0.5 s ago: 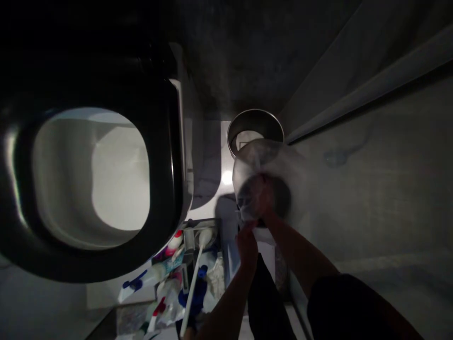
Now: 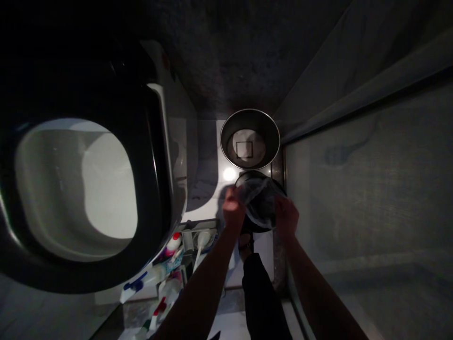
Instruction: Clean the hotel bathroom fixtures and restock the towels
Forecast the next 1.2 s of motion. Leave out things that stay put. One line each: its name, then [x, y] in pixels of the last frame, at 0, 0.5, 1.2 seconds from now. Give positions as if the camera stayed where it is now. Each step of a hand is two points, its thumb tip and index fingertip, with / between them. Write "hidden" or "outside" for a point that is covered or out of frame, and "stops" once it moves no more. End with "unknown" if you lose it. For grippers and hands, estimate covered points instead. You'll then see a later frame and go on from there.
black bin shell with metal rim: [250, 139] [250, 139] [256, 188]
left hand: [239, 193]/[241, 184] [237, 222]/[234, 222] unknown
right hand: [274, 198]/[271, 195] [283, 233]/[281, 231] [315, 269]/[329, 231]

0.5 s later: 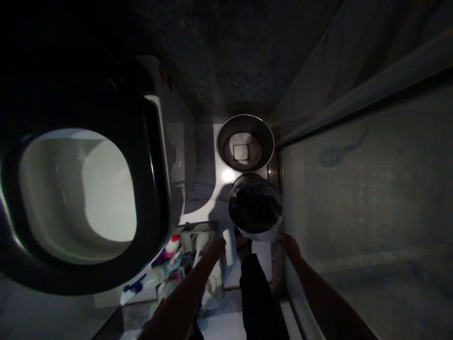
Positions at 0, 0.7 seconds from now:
black bin shell with metal rim: [245, 143] [252, 197]
right hand: [280, 234]/[278, 233] [303, 268]/[318, 232]

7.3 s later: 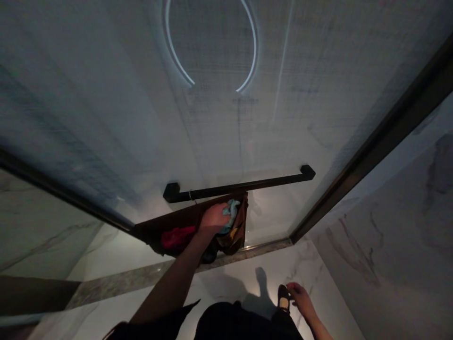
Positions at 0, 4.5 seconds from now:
teal cleaning cloth: [230, 213] [246, 161]
left hand: [225, 215]/[227, 212] [231, 171]/[230, 172]
right hand: [287, 285]/[288, 290] [246, 160]/[247, 160]

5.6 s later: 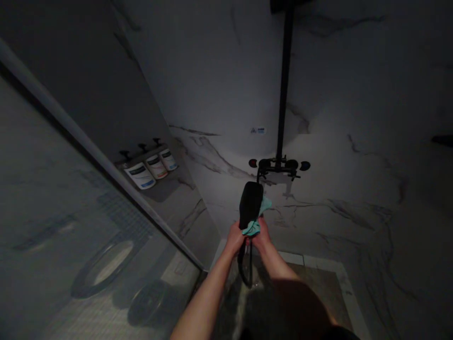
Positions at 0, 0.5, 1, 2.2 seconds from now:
teal cleaning cloth: hidden [233, 200] [238, 192] [315, 134]

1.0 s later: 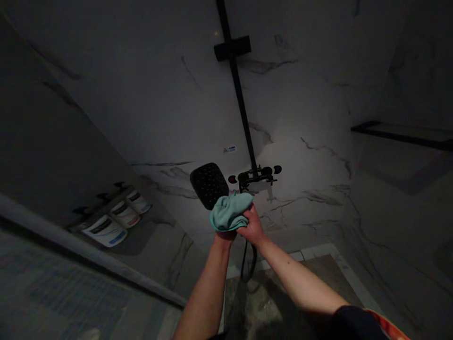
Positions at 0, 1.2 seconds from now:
teal cleaning cloth: [230, 212] [279, 146]
right hand: [235, 231]/[231, 217] [277, 160]/[277, 153]

